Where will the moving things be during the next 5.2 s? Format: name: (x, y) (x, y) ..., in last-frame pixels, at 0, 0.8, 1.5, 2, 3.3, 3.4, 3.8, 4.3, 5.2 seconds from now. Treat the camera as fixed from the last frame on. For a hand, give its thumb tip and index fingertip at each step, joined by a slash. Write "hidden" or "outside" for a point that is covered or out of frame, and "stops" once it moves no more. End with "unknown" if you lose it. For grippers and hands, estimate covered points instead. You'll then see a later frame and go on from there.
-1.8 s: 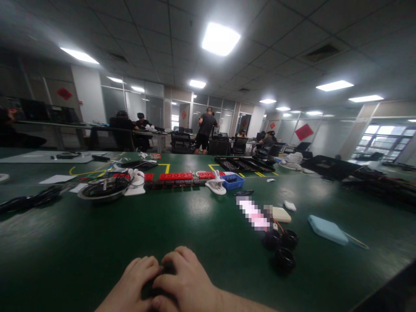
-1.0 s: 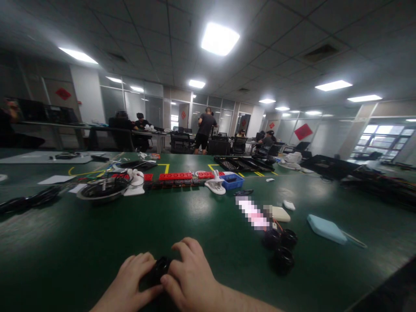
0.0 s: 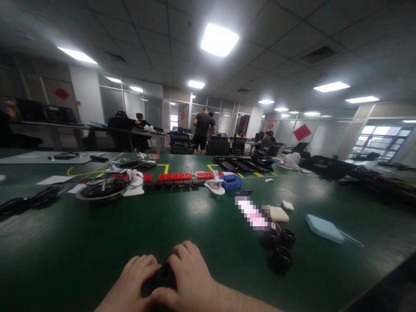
small glossy black plastic part: (161, 279) (160, 284) (159, 288) (157, 287) (153, 287) (153, 287) (156, 279) (159, 273) (162, 281)
left hand: (166, 289)/(162, 284) (160, 292)/(163, 286) (158, 294)/(164, 288) (158, 295)/(163, 287) (161, 295)/(162, 289) (161, 295)/(164, 287) (160, 289)/(163, 281) (165, 286)/(161, 281) (167, 296)/(161, 288)
right hand: (150, 301)/(168, 271) (158, 289)/(161, 275) (156, 296)/(154, 278) (156, 300)/(154, 276) (150, 309)/(154, 289) (150, 308)/(154, 291) (153, 308)/(158, 295) (161, 286)/(166, 277) (147, 305)/(169, 273)

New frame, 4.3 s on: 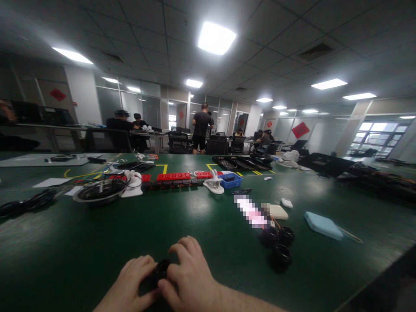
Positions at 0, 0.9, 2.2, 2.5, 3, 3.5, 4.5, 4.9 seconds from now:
small glossy black plastic part: (158, 274) (160, 282) (158, 284) (158, 285) (158, 285) (155, 288) (159, 276) (159, 279)
left hand: (164, 287)/(160, 282) (165, 297)/(160, 290) (159, 295)/(159, 294) (158, 296)/(158, 297) (154, 296)/(156, 298) (154, 300)/(157, 297) (162, 289)/(155, 291) (163, 291)/(156, 292)
right hand: (160, 287)/(165, 278) (146, 307)/(168, 274) (152, 298)/(162, 275) (153, 296)/(162, 277) (152, 298)/(159, 277) outside/(147, 289) (161, 281)/(167, 278) (160, 278)/(170, 269)

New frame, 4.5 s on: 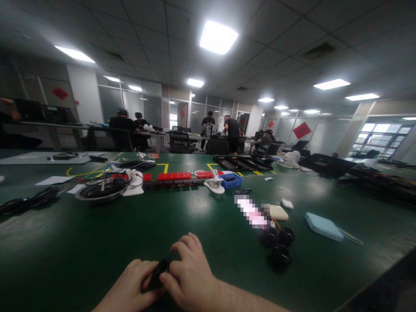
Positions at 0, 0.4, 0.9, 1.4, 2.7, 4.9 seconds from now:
left hand: (163, 287)/(156, 289) (164, 289)/(156, 289) (160, 291)/(159, 292) (160, 289)/(159, 291) (162, 294)/(157, 280) unknown
right hand: (161, 279)/(167, 276) (161, 276)/(171, 268) (151, 289)/(167, 271) (152, 288)/(161, 271) (160, 283)/(162, 265) (155, 284)/(163, 266)

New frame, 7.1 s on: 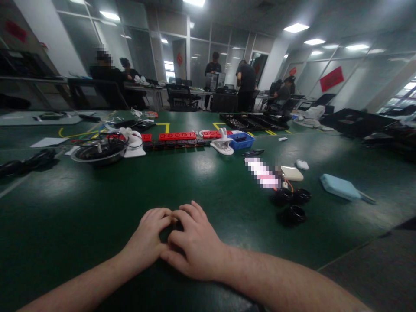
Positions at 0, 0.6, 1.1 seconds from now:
right hand: (162, 257)/(173, 246) (168, 242)/(183, 224) (168, 238)/(174, 220)

